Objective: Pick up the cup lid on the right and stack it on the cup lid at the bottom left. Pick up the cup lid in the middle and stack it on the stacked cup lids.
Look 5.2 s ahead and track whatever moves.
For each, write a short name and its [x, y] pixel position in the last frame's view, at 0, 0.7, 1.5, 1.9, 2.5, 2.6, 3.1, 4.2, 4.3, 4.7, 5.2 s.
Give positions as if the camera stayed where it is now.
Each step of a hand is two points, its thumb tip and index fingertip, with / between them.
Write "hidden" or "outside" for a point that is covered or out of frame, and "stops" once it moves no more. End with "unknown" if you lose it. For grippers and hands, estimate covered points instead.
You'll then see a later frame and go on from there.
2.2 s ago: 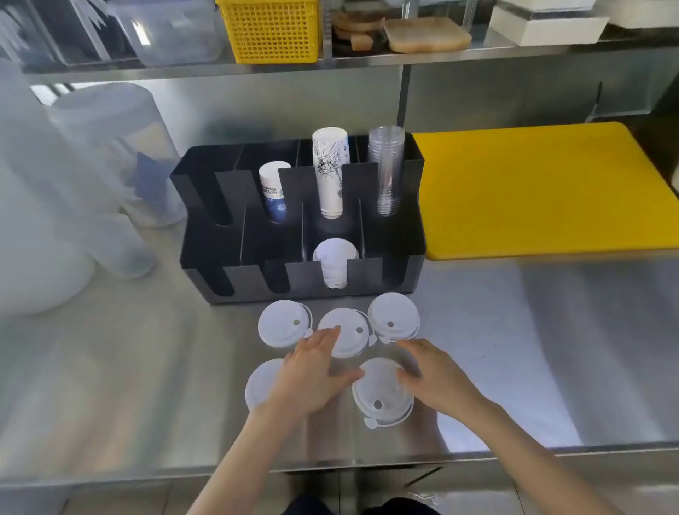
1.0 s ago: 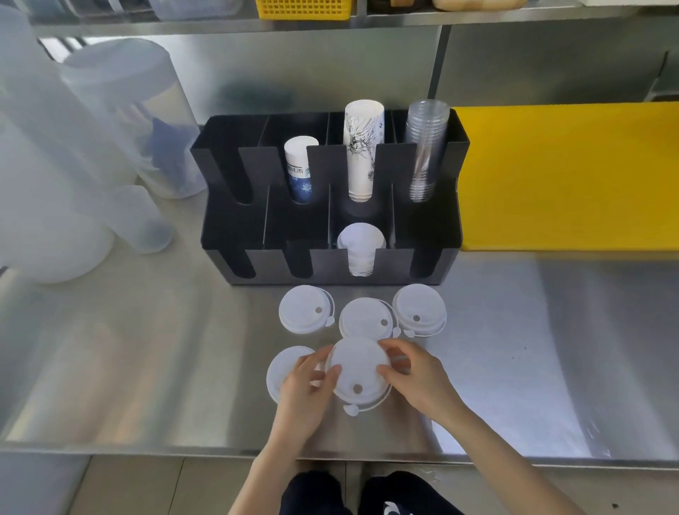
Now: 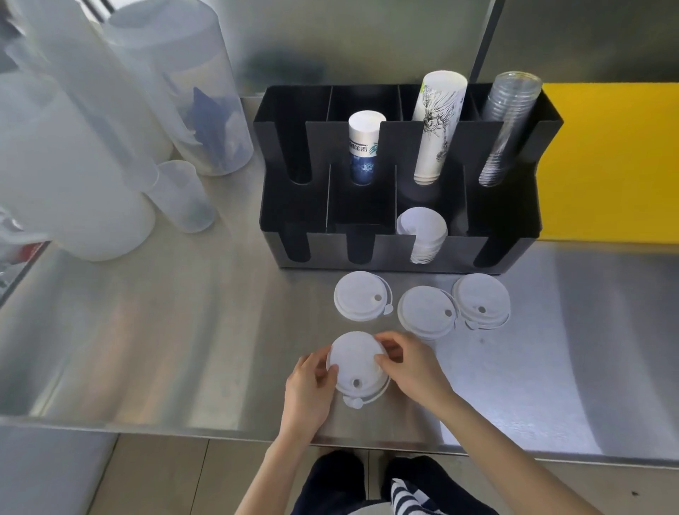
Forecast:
white plastic cup lid: [358, 365] [373, 363] [373, 376] [373, 376] [373, 376] [373, 376] hidden hidden hidden hidden hidden
white plastic cup lid: [426, 311] [426, 311] [423, 311] [419, 323] [380, 327] [375, 338] [372, 360] [387, 348] [390, 345] [390, 346] [392, 354]
left hand: [332, 362]/[333, 344] [362, 340]/[354, 315] [427, 326]/[412, 284] [409, 340]/[414, 286] [354, 332]/[361, 317] [349, 340]/[360, 326] [351, 361]/[360, 349] [392, 371]/[367, 325] [394, 366]/[368, 323] [376, 341]/[351, 311] [354, 300]/[340, 295]
right hand: [377, 353]/[373, 337] [404, 334]/[401, 320] [439, 306]/[436, 286] [435, 299]/[432, 288] [404, 326]/[409, 330] [400, 337]/[406, 341] [393, 358]/[402, 361] [395, 367]/[398, 323] [399, 363]/[400, 321] [395, 332]/[399, 300] [377, 295]/[377, 278]

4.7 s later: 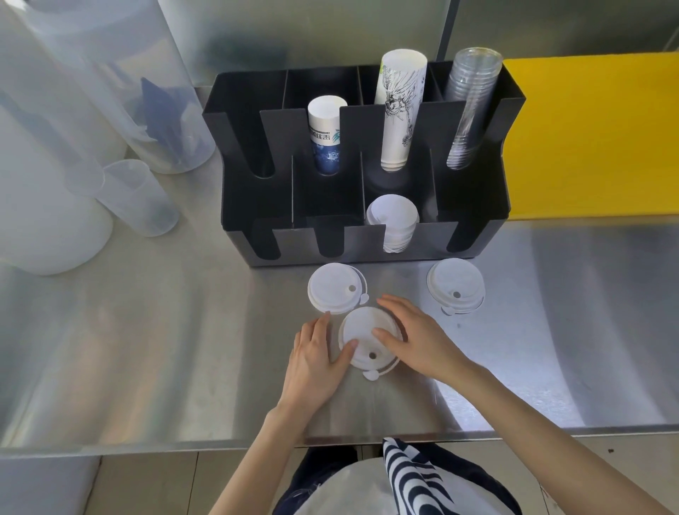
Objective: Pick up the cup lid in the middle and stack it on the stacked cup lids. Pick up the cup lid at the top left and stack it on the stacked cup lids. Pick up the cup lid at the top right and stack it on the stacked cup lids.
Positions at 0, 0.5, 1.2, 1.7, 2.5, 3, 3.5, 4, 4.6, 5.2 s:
white plastic cup lid: [336, 288] [335, 285] [335, 295] [364, 323] [372, 338] [373, 341] [384, 333] [394, 333] stops
white plastic cup lid: [456, 284] [456, 284] [456, 284] [456, 284] [456, 284] [456, 284] [456, 284] [456, 284] [457, 283] [423, 293]
left hand: [352, 336]/[326, 307] [329, 295]/[315, 291] [316, 293]/[315, 269] [342, 315]/[344, 298] [349, 335]/[350, 310] [374, 358]/[352, 310] [384, 351]/[362, 303] [430, 313]/[403, 271] [449, 287]/[431, 275] [396, 289]/[393, 281]
right hand: [371, 325]/[373, 292] [351, 288]/[352, 271] [364, 284]/[363, 276] [387, 317]/[391, 313] [393, 331]/[397, 327] [385, 342]/[386, 310] [393, 334]/[393, 302] [450, 302]/[455, 275] [474, 291]/[479, 275] [450, 297]/[449, 284]

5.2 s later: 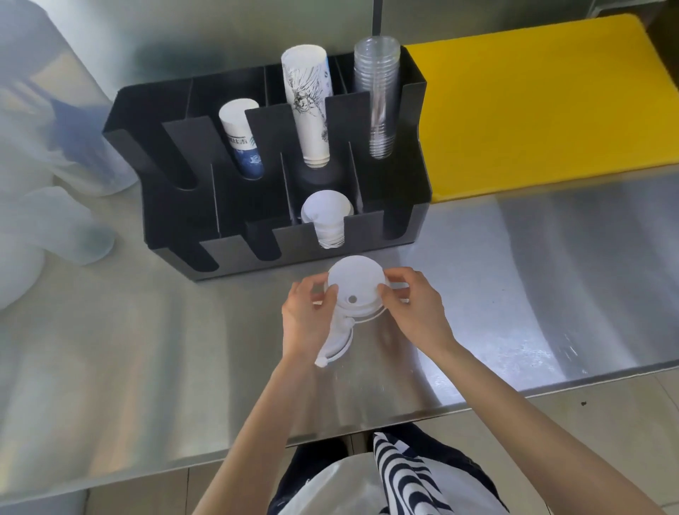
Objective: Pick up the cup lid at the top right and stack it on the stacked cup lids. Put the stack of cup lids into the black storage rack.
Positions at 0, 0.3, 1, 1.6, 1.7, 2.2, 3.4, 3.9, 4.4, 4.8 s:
white plastic cup lid: [356, 285] [321, 310] [318, 323] [314, 321] [313, 321] [295, 315] [299, 236] [306, 187] [320, 186] [327, 192]
left hand: [328, 285]/[327, 276] [295, 313]/[293, 302] [299, 332]/[292, 320] [295, 324]/[288, 322] [291, 325]/[284, 325] [273, 326]/[265, 307] [302, 269]/[268, 218] [309, 217]/[277, 167] [320, 209]/[296, 161] [329, 206]/[306, 159]
right hand: [381, 285]/[381, 272] [346, 308]/[344, 295] [343, 318]/[339, 303] [342, 313]/[339, 303] [340, 312]/[337, 301] [306, 342]/[311, 352] [308, 267]/[307, 271] [315, 220]/[310, 223] [324, 221]/[318, 224] [330, 226]/[325, 231]

